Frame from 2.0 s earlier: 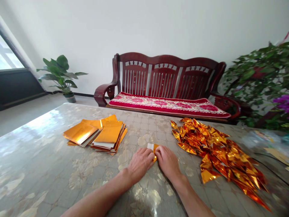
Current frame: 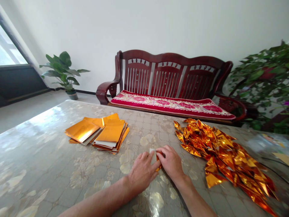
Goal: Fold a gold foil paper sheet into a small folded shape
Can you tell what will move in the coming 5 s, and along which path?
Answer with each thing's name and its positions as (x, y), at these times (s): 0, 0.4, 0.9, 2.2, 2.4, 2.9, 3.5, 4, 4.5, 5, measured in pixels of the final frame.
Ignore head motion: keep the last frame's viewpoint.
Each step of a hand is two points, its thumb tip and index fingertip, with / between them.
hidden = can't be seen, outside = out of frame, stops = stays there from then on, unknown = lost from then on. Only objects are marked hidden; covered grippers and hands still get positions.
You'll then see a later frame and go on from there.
gold foil paper sheet: (156, 159) (157, 163) (157, 163) (157, 164) (158, 163) stops
left hand: (157, 171)/(160, 161) (156, 172)/(158, 158) (156, 171)/(157, 159) (156, 172)/(155, 156) (156, 172)/(155, 155) (157, 171)/(156, 152) (157, 171)/(158, 154) (157, 171)/(156, 154) stops
right hand: (160, 152)/(156, 152) (160, 153)/(155, 152) (160, 154)/(156, 151) (159, 155)/(156, 156) (161, 155)/(156, 155) (163, 156)/(156, 151) (164, 157)/(156, 152) (163, 157)/(158, 155) (162, 157)/(158, 158) (162, 158)/(159, 161)

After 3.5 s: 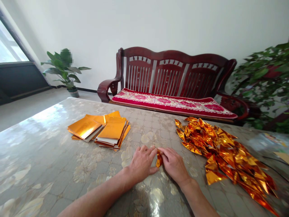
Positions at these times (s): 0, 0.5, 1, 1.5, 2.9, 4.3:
left hand: (158, 167)/(158, 151) (157, 168)/(156, 152) (158, 168)/(156, 153) (157, 167)/(156, 151) (158, 168)/(157, 154) (153, 160)/(152, 149)
right hand: (165, 154)/(157, 150) (164, 154)/(159, 153) (163, 154)/(159, 156) (162, 155)/(160, 158) (165, 153)/(156, 152) (162, 156)/(164, 158)

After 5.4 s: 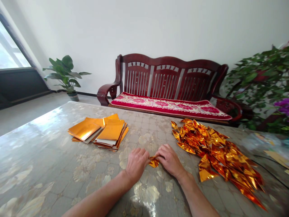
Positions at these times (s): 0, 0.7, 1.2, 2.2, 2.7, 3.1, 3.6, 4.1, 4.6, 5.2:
gold foil paper sheet: (154, 162) (154, 163) (154, 164) (154, 167) (151, 153) (150, 148) (148, 149) (149, 158) stops
left hand: (151, 159)/(147, 160) (146, 169)/(147, 170) (150, 163)/(147, 160) (146, 163)/(147, 164) (144, 149)/(141, 144) (147, 152)/(144, 153) (146, 148)/(146, 155) (146, 151)/(146, 159) (147, 153)/(148, 160) (150, 153)/(150, 158)
right hand: (157, 155)/(156, 158) (159, 158)/(158, 161) (159, 159)/(159, 159) (160, 164)/(160, 164) (160, 155)/(155, 156) (161, 155)/(153, 149) (151, 157)/(146, 152) (154, 151)/(155, 142) (152, 152)/(151, 150) (153, 150)/(154, 155)

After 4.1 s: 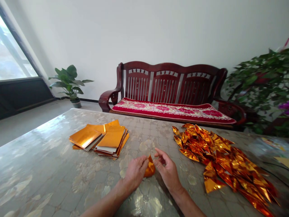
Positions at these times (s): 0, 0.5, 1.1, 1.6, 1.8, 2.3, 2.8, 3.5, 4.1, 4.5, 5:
gold foil paper sheet: (150, 167) (151, 169) (151, 168) (151, 170) (151, 171) (149, 172) (149, 172) (156, 160) stops
left hand: (147, 159)/(147, 167) (148, 161)/(149, 168) (151, 161)/(151, 166) (150, 159)/(151, 164) (151, 159)/(152, 164) (150, 158)/(151, 164) (149, 157)/(148, 164) (147, 153)/(152, 153) (148, 156)/(150, 155) (145, 155)/(150, 154) (148, 158)/(150, 156)
right hand: (155, 159)/(156, 149) (153, 159)/(152, 157) (154, 157)/(156, 164) (153, 159)/(153, 160) (155, 158)/(154, 161) (156, 163)/(150, 158) (156, 165)/(148, 158) (162, 153)/(162, 161) stops

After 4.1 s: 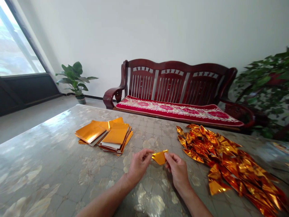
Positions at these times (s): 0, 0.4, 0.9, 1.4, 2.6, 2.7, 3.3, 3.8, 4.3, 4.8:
gold foil paper sheet: (159, 157) (160, 156) (160, 157) (155, 158) (154, 161) (154, 162) (155, 162) stops
left hand: (152, 154)/(154, 154) (149, 153)/(154, 153) (152, 156)/(154, 155) (147, 154)/(147, 157) (147, 159)/(151, 161) (148, 159)/(152, 162) (148, 160)/(150, 165) (150, 160)/(152, 163) (152, 162)/(155, 164) (153, 161)/(156, 163)
right hand: (165, 152)/(165, 158) (165, 153)/(165, 159) (165, 153)/(165, 158) (159, 159)/(160, 162) (164, 163)/(155, 159) (164, 163)/(155, 160) (162, 165)/(158, 166) (161, 163)/(157, 164) stops

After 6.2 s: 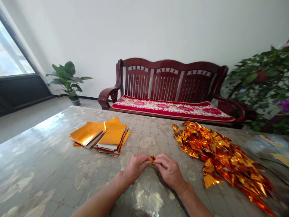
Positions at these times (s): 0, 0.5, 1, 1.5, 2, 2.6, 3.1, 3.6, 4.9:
left hand: (151, 160)/(153, 163) (151, 160)/(153, 163) (151, 162)/(153, 165) (149, 159)/(151, 162) (148, 157)/(152, 159) (149, 157)/(152, 160) (149, 159)/(152, 162) (145, 154)/(148, 156) (147, 155)/(150, 156)
right hand: (157, 162)/(153, 164) (157, 162)/(153, 165) (157, 162)/(154, 165) (156, 160)/(152, 162) (157, 158)/(155, 153) (155, 159)/(152, 159) (153, 160)/(150, 160) (160, 158)/(154, 152) (156, 160)/(153, 158)

